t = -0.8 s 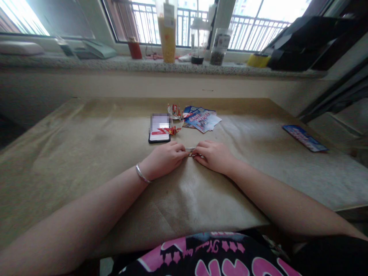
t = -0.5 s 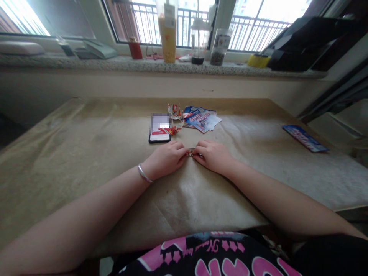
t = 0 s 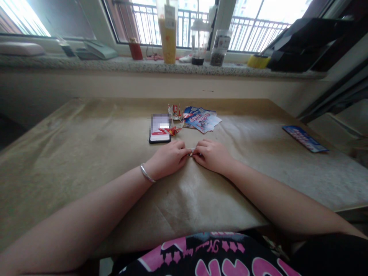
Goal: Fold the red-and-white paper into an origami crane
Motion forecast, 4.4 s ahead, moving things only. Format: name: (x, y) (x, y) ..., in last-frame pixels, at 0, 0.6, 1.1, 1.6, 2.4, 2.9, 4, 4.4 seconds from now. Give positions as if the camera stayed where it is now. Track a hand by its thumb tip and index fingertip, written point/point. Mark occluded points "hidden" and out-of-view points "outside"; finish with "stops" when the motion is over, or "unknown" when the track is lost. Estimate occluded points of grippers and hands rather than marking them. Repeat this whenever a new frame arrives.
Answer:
left hand: (188, 156)/(189, 155) (189, 152)/(186, 154) (187, 149)/(188, 150) (188, 149)/(187, 150) (185, 152)/(187, 153) stops
right hand: (194, 155)/(196, 156) (194, 149)/(193, 150) (194, 148)/(193, 150) (193, 148)/(193, 149) (192, 153)/(196, 152) (194, 154)/(195, 153) (199, 154)/(200, 155) (202, 154)/(202, 154)

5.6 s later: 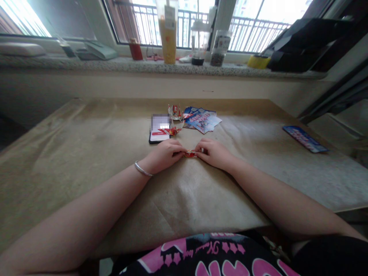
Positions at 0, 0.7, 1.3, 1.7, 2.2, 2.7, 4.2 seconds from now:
left hand: (185, 153)/(188, 154) (182, 154)/(185, 157) (187, 152)/(189, 153) (186, 153)/(187, 155) (186, 156)/(188, 156) (186, 157)/(189, 156) (188, 161)/(195, 155)
right hand: (197, 154)/(196, 154) (196, 156)/(195, 155) (194, 152)/(194, 152) (194, 152)/(195, 153) (194, 155)/(194, 156) (192, 158)/(193, 158) (195, 149)/(190, 146)

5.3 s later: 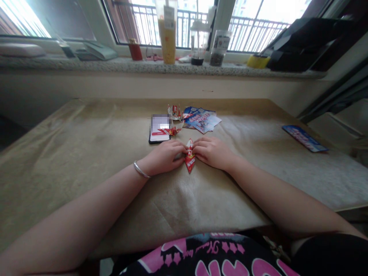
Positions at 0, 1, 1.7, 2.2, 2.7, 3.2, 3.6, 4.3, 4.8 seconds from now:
left hand: (186, 159)/(190, 155) (186, 158)/(188, 155) (190, 160)/(188, 156) (189, 155)/(185, 156) (188, 153)/(184, 153) (186, 152)/(185, 152) (186, 152)/(184, 152) (188, 150)/(184, 152) (185, 153)/(189, 150)
right hand: (194, 155)/(191, 154) (197, 155)/(195, 158) (198, 154)/(195, 155) (197, 155)/(194, 155) (196, 154)/(195, 154) (195, 153)/(193, 153) (193, 150)/(194, 151) (192, 148)/(198, 152) (193, 148)/(198, 152)

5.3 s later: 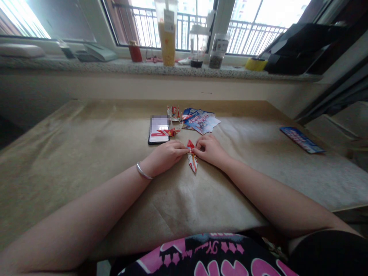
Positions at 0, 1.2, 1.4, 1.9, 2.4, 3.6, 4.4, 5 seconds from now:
left hand: (185, 153)/(192, 153) (185, 156)/(194, 151) (184, 156)/(191, 142) (187, 156)/(187, 156) (186, 154)/(187, 154) (183, 158)/(192, 156) stops
right hand: (193, 149)/(198, 153) (195, 150)/(198, 151) (197, 153)/(197, 154) (192, 158)/(192, 157) (191, 156)/(190, 156) (192, 151)/(198, 155) (194, 152)/(195, 153) (193, 156)/(196, 156)

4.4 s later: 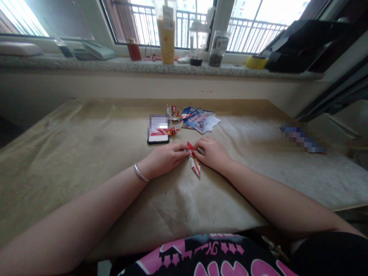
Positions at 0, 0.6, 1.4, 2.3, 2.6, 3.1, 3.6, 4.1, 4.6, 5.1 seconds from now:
red-and-white folded paper: (194, 159) (194, 160) (194, 160) (194, 160) (194, 160) (194, 160) (194, 160) (184, 168) (187, 167) (190, 162)
left hand: (184, 157)/(193, 155) (183, 158)/(193, 155) (183, 160)/(195, 155) (182, 160)/(193, 157) (182, 160)/(192, 157) (180, 160)/(191, 159) (183, 163)/(192, 157) (187, 158)/(190, 153) (186, 158)/(184, 157) (187, 156)/(186, 155)
right hand: (194, 152)/(195, 153) (193, 156)/(195, 155) (197, 157)/(192, 157) (198, 158)/(195, 160) (198, 158)/(197, 159) (200, 159)/(198, 161) (199, 156)/(198, 156) (194, 158)/(193, 157) (194, 157)/(193, 157) (189, 159)/(190, 159)

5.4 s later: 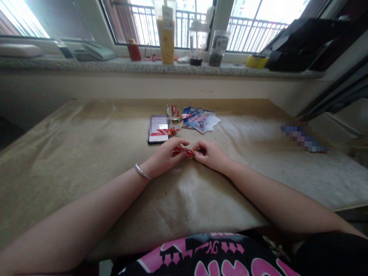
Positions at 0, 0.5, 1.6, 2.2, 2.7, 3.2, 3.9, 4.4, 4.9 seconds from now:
red-and-white folded paper: (187, 153) (191, 160) (190, 160) (190, 159) (190, 156) (190, 156) (189, 151) stops
left hand: (185, 152)/(189, 146) (188, 165)/(190, 164) (182, 155)/(187, 156) (184, 156)/(187, 156) (188, 162)/(186, 159) (187, 159)/(186, 158) (189, 156)/(188, 157) (187, 153)/(185, 155) (187, 152)/(184, 155)
right hand: (195, 155)/(193, 155) (198, 163)/(195, 163) (195, 158)/(191, 158) (194, 159)/(193, 158) (196, 157)/(193, 159) (196, 158)/(194, 158) (194, 156)/(193, 156) (191, 153)/(196, 156) (192, 151)/(196, 154)

